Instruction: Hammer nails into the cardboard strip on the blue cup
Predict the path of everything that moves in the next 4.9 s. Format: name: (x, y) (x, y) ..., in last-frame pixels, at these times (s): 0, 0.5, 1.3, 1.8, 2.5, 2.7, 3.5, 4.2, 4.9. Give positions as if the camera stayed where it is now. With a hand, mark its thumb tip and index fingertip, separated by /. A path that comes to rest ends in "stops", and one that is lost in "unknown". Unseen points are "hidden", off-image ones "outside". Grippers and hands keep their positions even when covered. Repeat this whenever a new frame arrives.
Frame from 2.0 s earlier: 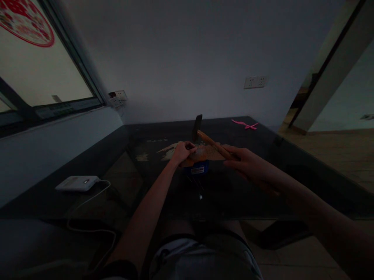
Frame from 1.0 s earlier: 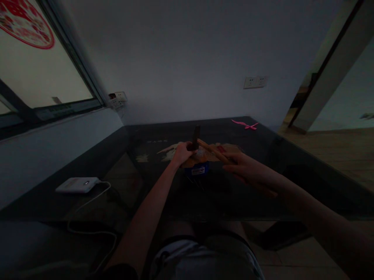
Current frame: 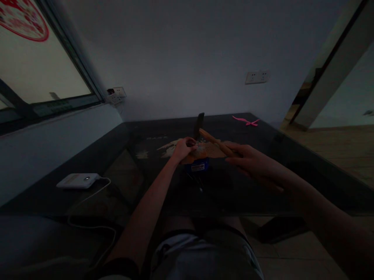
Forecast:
wooden-handled hammer: (222, 146) (223, 145) (230, 161) (230, 165) (256, 174) (256, 174) (255, 174) (243, 170) (238, 165)
small metal nail: (189, 180) (189, 180) (189, 180) (189, 180) hidden hidden (180, 179) (198, 143) (198, 146)
left hand: (196, 148)/(195, 143) (197, 148)/(196, 143) (197, 147)/(196, 141) (199, 148)/(196, 142) (189, 177)/(191, 175) (187, 178)/(188, 178) (176, 183)/(181, 181) (198, 142)/(197, 140) (199, 145)/(197, 144)
right hand: (225, 162)/(217, 154) (224, 161)/(216, 152) (232, 175)/(225, 164) (230, 179)/(224, 166) (264, 196)/(254, 179) (263, 197)/(254, 181) (263, 198)/(252, 181) (248, 190)/(240, 174) (241, 184)/(235, 170)

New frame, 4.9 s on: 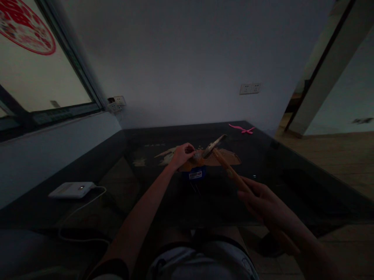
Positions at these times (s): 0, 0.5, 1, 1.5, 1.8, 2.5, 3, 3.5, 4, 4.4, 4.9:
wooden-handled hammer: (233, 173) (225, 154) (220, 152) (222, 152) (221, 155) (219, 161) (219, 161) (219, 158) (220, 158) (222, 157) (219, 159)
right hand: (236, 192)/(230, 178) (227, 170)/(220, 157) (221, 166)/(214, 157) (223, 168)/(215, 155) (223, 170)/(215, 158) (221, 173)/(214, 165) (220, 174)/(213, 166) (221, 173)/(214, 163) (221, 174)/(215, 164) (222, 172)/(216, 160) (221, 173)/(215, 166)

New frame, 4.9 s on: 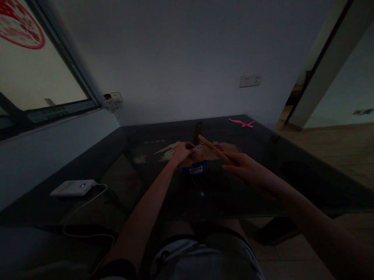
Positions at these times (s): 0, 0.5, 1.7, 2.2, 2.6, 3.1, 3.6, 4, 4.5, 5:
wooden-handled hammer: (220, 153) (222, 158) (220, 156) (221, 159) (220, 160) (228, 165) (235, 165) (244, 169) (253, 176) (252, 177)
left hand: (195, 150)/(195, 148) (195, 150)/(196, 149) (196, 150)/(196, 148) (195, 150)/(195, 148) (195, 150)/(195, 148) (195, 151)/(194, 150) (194, 150)/(194, 150) (194, 150)/(193, 144) (194, 184)/(195, 181) (193, 185)/(192, 182)
right hand: (222, 168)/(216, 160) (223, 170)/(217, 161) (222, 170)/(214, 160) (221, 170)/(215, 160) (220, 171)/(215, 163) (232, 182)/(226, 168) (238, 182)/(232, 169) (247, 186)/(240, 173) (256, 194)/(249, 179) (254, 196)/(248, 183)

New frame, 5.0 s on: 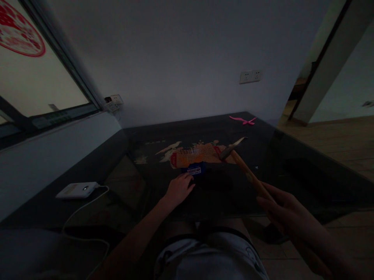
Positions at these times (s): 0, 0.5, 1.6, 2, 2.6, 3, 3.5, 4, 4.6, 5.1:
wooden-handled hammer: (252, 177) (255, 178) (248, 176) (244, 172) (226, 151) (222, 150) (222, 143) (223, 146) (221, 154) (222, 150)
small metal nail: (190, 184) (188, 185) (195, 145) (196, 149) stops
left hand: (193, 185)/(193, 182) (187, 186)/(188, 186) (195, 143)/(194, 142) (197, 147)/(196, 146) (197, 148)/(196, 148) stops
right hand: (254, 196)/(248, 182) (258, 199)/(252, 183) (250, 194)/(245, 179) (246, 192)/(240, 176) (228, 168)/(222, 154) (224, 163)/(216, 154) (225, 160)/(217, 151) (226, 163)/(218, 155) stops

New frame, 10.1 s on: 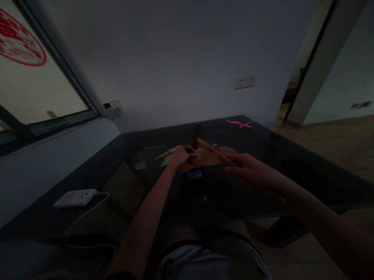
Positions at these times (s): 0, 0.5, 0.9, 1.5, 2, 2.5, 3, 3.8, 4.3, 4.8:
wooden-handled hammer: (221, 156) (231, 160) (249, 186) (250, 192) (250, 191) (250, 189) (249, 189) (246, 186) (237, 162) (223, 152)
small metal nail: hidden hidden hidden hidden (199, 185) (194, 171) (194, 153) (197, 152) (198, 153) (198, 155)
left hand: (197, 155)/(196, 154) (194, 145)/(193, 143) (191, 170)/(193, 169) (194, 190)/(194, 190) (196, 184)/(196, 184) (195, 173)/(194, 168) (194, 154)/(193, 153) (198, 151)/(196, 150) (199, 153)/(197, 152) (198, 155)/(197, 153)
right hand: (223, 170)/(216, 162) (236, 178)/(230, 165) (259, 210)/(250, 194) (262, 217)/(252, 201) (260, 215)/(251, 199) (260, 214)/(251, 197) (257, 214)/(249, 197) (253, 208)/(244, 190) (242, 182)/(235, 167) (227, 165)/(218, 156)

